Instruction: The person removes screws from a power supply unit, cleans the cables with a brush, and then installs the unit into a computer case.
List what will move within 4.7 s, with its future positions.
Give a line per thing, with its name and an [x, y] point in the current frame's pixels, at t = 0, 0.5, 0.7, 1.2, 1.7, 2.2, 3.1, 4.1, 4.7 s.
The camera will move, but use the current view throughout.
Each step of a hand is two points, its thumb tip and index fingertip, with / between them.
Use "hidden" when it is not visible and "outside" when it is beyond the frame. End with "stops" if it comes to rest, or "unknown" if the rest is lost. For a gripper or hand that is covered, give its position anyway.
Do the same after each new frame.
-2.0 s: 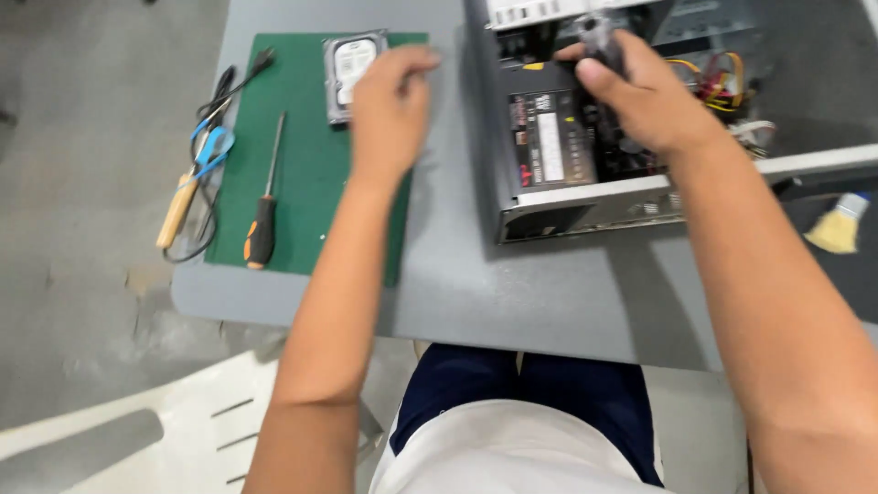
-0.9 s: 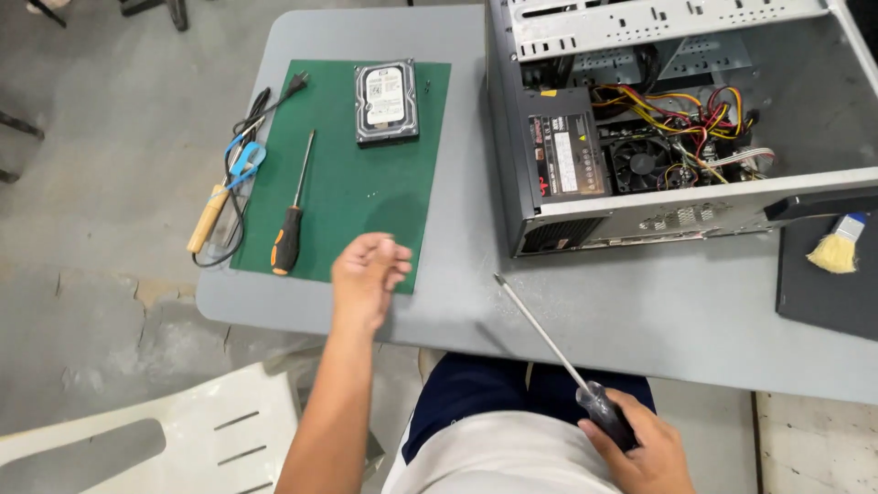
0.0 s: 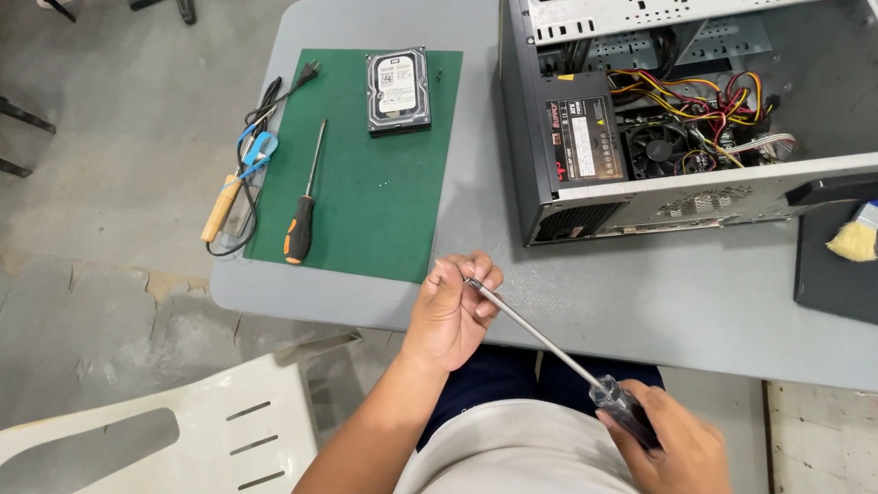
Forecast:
long screwdriver with dark translucent handle: [568, 362] [564, 365] [569, 368] [619, 362] [661, 364] [652, 336] [663, 335] [702, 357] [617, 362]
small metal screw: [466, 280] [469, 281] [479, 285] [553, 253] [611, 246] [610, 220] [621, 214] [638, 214] [595, 207]
left hand: [441, 262]/[465, 276] [444, 261]/[471, 281] [459, 273]/[481, 285] [533, 101]/[547, 97] [635, 83]/[565, 95] [631, 70]/[569, 111] [627, 66]/[570, 107] [628, 70]/[571, 108] [608, 69]/[551, 90]
right hand: [606, 417]/[617, 392] [600, 423]/[608, 401] [601, 423]/[608, 401] [635, 429]/[650, 402] [668, 428]/[676, 406] [660, 401]/[672, 383] [667, 400]/[681, 381] [709, 417]/[758, 415] [652, 406]/[603, 389]

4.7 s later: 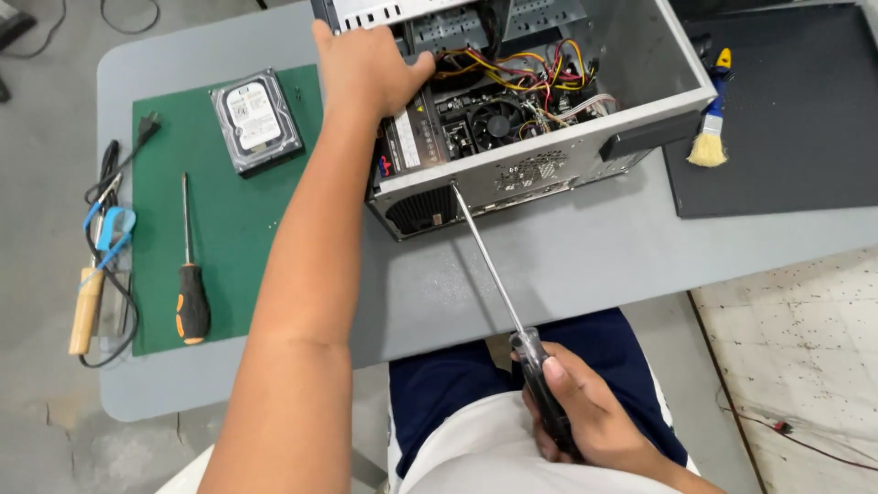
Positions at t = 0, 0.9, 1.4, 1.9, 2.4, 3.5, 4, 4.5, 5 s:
long screwdriver with dark translucent handle: [519, 325] [514, 308] [506, 322] [501, 320] [505, 322] [508, 325] [506, 318] [504, 303] [501, 300]
left hand: [428, 49]/[382, 83] [430, 26]/[380, 69] [422, 32]/[379, 79] [404, 28]/[384, 84] [401, 28]/[383, 84] [403, 32]/[387, 86] [401, 31]/[389, 82] [420, 37]/[381, 80] [418, 37]/[383, 79]
right hand: [555, 357]/[517, 355] [527, 400]/[564, 383] [528, 407]/[529, 396] [530, 385]/[505, 381] [544, 380]/[516, 397] [530, 392]/[535, 419] [520, 385]/[521, 393] [495, 376]/[538, 370] [495, 382]/[538, 366]

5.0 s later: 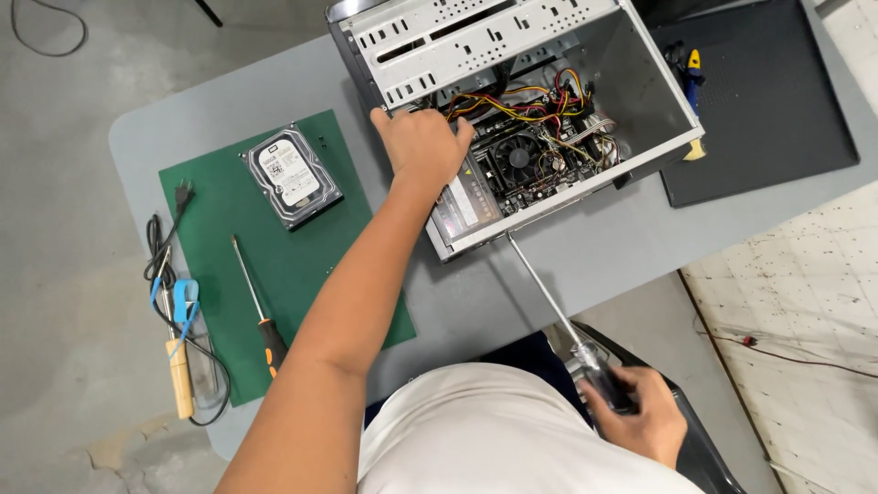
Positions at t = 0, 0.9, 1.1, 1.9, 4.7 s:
long screwdriver with dark translucent handle: [569, 327] [564, 332] [561, 339] [557, 333] [787, 109]
left hand: [463, 116]/[435, 154] [464, 118]/[435, 151] [465, 117]/[436, 152] [463, 119]/[436, 143] outside
right hand: [580, 390]/[609, 373] [595, 379]/[594, 385] [595, 359]/[559, 399] [573, 388]/[581, 393] [737, 178]/[756, 175]

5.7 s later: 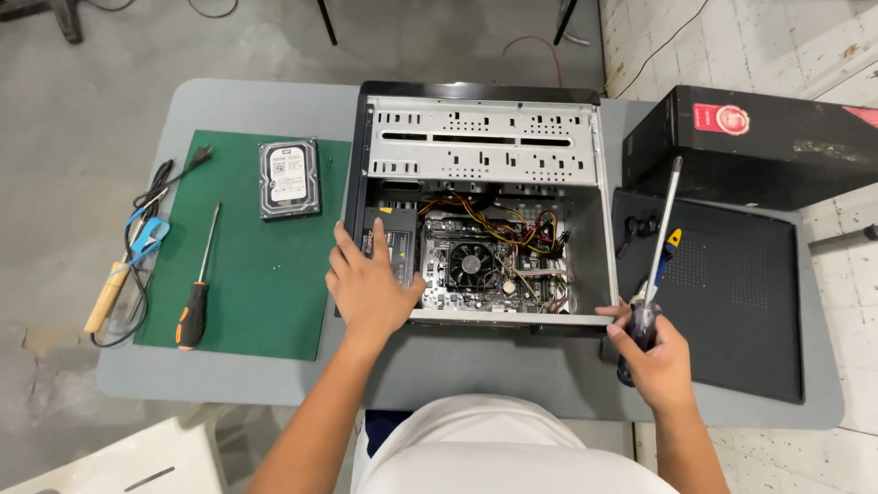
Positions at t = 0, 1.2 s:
left hand: [419, 275]/[375, 223] [301, 195]/[253, 178]
right hand: [613, 326]/[619, 335] [612, 265]/[599, 266]

